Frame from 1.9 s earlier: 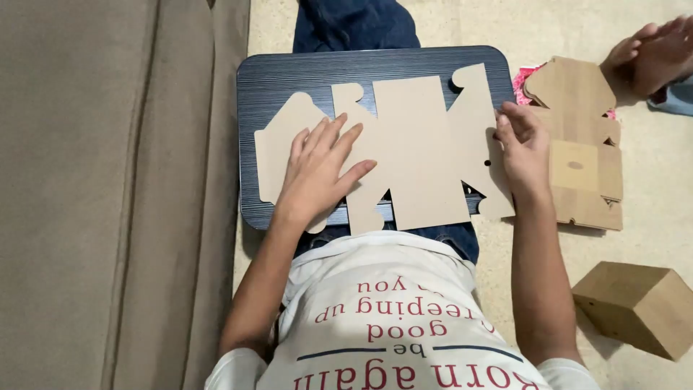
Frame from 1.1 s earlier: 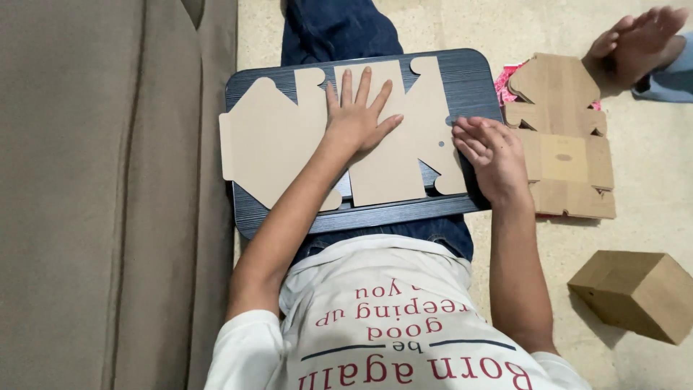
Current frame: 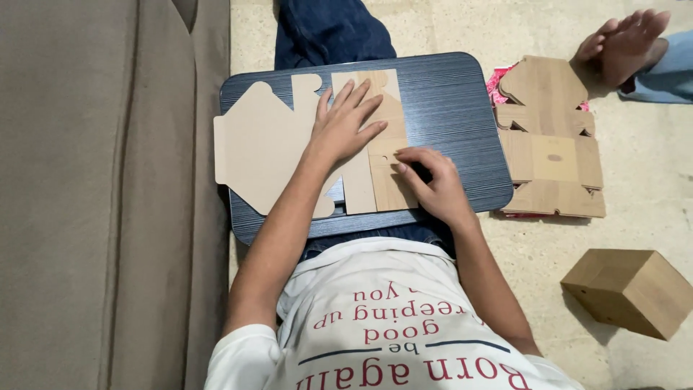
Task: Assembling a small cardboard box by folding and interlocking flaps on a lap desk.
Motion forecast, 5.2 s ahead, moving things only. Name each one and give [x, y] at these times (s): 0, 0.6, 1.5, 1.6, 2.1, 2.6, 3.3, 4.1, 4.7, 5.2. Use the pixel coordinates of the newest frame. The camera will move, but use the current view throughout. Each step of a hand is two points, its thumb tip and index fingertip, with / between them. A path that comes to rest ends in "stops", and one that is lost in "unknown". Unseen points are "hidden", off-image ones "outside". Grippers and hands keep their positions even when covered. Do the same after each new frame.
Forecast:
die-cut cardboard box blank: [338, 143] [340, 142] [340, 142] [340, 142] [339, 141] [350, 144] [353, 142] [356, 127] [359, 125] [362, 123]
left hand: [385, 126]/[382, 99] [387, 123]/[384, 97] [386, 121]/[383, 96] [388, 121]/[383, 97] [387, 119]/[382, 96] [397, 115]/[383, 81] [376, 97]/[378, 119] [388, 120]/[388, 107] [390, 129]/[398, 114] [390, 129]/[400, 117]
right hand: [397, 167]/[395, 157] [404, 141]/[408, 147] [407, 155]/[412, 163] [407, 155]/[413, 162] [401, 96]/[409, 110] [439, 137]/[436, 126] [370, 174]/[373, 136] [386, 155]/[378, 137] [375, 179]/[375, 175] [396, 155]/[394, 150]

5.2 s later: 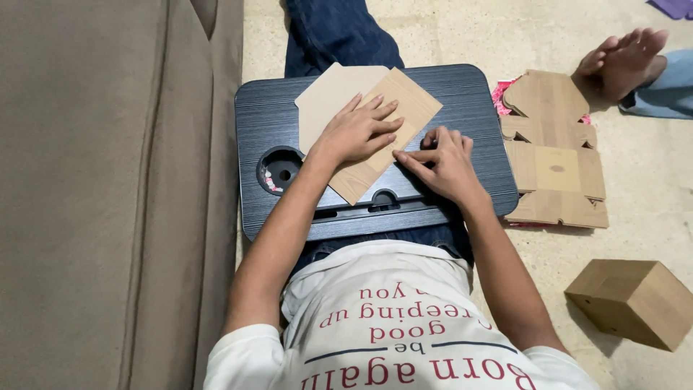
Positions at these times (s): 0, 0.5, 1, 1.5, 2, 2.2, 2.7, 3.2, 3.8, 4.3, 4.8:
die-cut cardboard box blank: [368, 130] [370, 129] [378, 133] [387, 131] [385, 123] [395, 133] [411, 151] [418, 151] [426, 164] [428, 162] [425, 166]
left hand: [395, 136]/[405, 125] [396, 129]/[404, 111] [313, 67]/[368, 58] [354, 76]/[384, 71] [360, 82]/[380, 64] [383, 116]/[405, 76] [363, 106]/[328, 69] [328, 55]/[327, 57] [403, 139]/[380, 109] [400, 132]/[381, 108] [406, 144]/[384, 105]
right hand: [401, 161]/[399, 156] [427, 141]/[424, 128] [422, 149]/[422, 123] [426, 143]/[424, 121] [428, 141]/[426, 121] [437, 133]/[432, 120] [539, 118]/[512, 107] [543, 122]/[511, 102] [546, 127]/[510, 104] [543, 131]/[516, 112] [532, 141]/[510, 123]

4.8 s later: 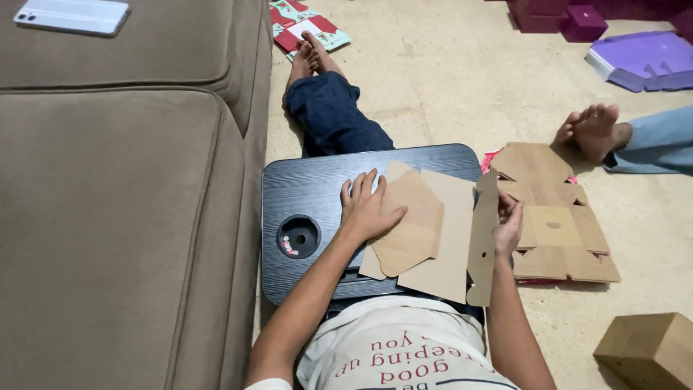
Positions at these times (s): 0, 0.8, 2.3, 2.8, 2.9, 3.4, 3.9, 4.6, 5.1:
die-cut cardboard box blank: [426, 230] [401, 220] [414, 174] [412, 179] [411, 178] [417, 178] [421, 177] [419, 173] [427, 178]
left hand: [404, 211]/[383, 180] [367, 198]/[346, 186] [396, 203]/[399, 207] [421, 213]/[421, 231] [420, 212]/[420, 230] [412, 198]/[416, 231] [401, 190]/[411, 231] [390, 180]/[397, 217] [392, 179]/[397, 185]
right hand: [520, 202]/[498, 189] [496, 194]/[495, 184] [436, 209]/[426, 226] [434, 212]/[427, 235] [430, 214]/[423, 235] [430, 210]/[422, 231] [436, 205]/[425, 229] [450, 202]/[430, 224] [408, 213]/[411, 225]

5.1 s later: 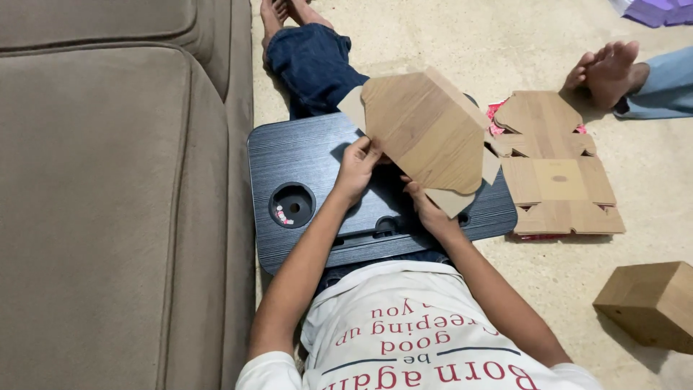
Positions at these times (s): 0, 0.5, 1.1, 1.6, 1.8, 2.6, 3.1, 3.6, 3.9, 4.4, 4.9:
die-cut cardboard box blank: [422, 135] [397, 153] [369, 157] [366, 147] [363, 152] [359, 170] [358, 178] stops
left hand: [384, 139]/[389, 145] [330, 138]/[347, 134] [346, 158]/[353, 152] [406, 200]/[399, 194] [437, 223]/[422, 217] [407, 176]/[406, 155] [448, 178]/[450, 159] [443, 159]/[442, 148] stops
right hand: [402, 175]/[405, 188] [443, 169]/[425, 176] [498, 163]/[458, 149] [474, 172]/[456, 166] [476, 179]/[453, 170] [443, 196]/[446, 190] [442, 194]/[460, 161] [436, 198]/[424, 190] [438, 193]/[426, 187] [454, 181]/[438, 181] [469, 176]/[454, 175]

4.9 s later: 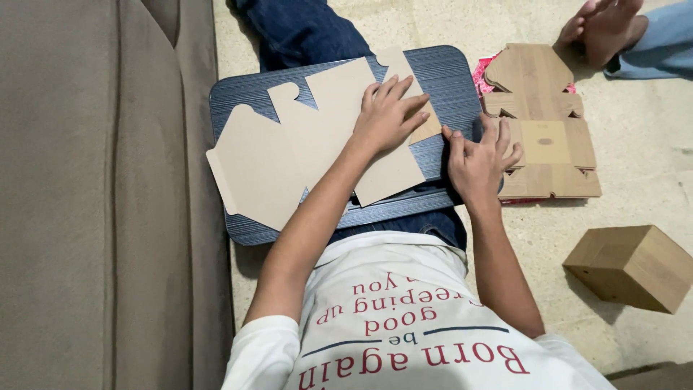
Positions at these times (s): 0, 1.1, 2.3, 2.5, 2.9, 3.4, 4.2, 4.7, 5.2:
die-cut cardboard box blank: [336, 138] [352, 130] [355, 129] [355, 130] [355, 130] [355, 130] [355, 130] [362, 121] [369, 118]
left hand: [428, 116]/[429, 100] [367, 102]/[376, 94] [380, 133]/[386, 119] stops
right hand: [456, 136]/[440, 134] [403, 166]/[394, 145] [384, 168]/[376, 164] [390, 164]/[383, 164] [400, 158]/[393, 164] [427, 146]/[415, 146] [436, 154]/[430, 170] [405, 175]/[410, 167] [405, 174]/[408, 171]

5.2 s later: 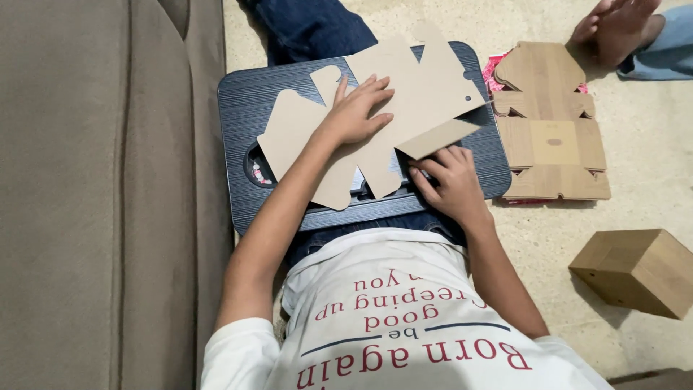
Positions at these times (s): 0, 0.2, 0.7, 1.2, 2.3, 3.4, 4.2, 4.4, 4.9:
die-cut cardboard box blank: [377, 114] [377, 113] [376, 115] [373, 120] [374, 106] [366, 102] [375, 108] [376, 108] [364, 128]
left hand: [394, 116]/[395, 93] [395, 113]/[396, 87] [397, 92]/[391, 86] [386, 138]/[388, 118] [396, 121]/[383, 101] [373, 118]/[373, 96] [362, 103]/[342, 78] [320, 96]/[293, 76] [313, 157]/[288, 142]
right hand: [412, 171]/[415, 168] [409, 178]/[408, 171] [388, 187]/[399, 136] [377, 188]/[368, 170] [401, 125]/[404, 132] [422, 144]/[433, 133] [451, 124]/[476, 94] [447, 126]/[470, 95] [431, 125]/[446, 87]

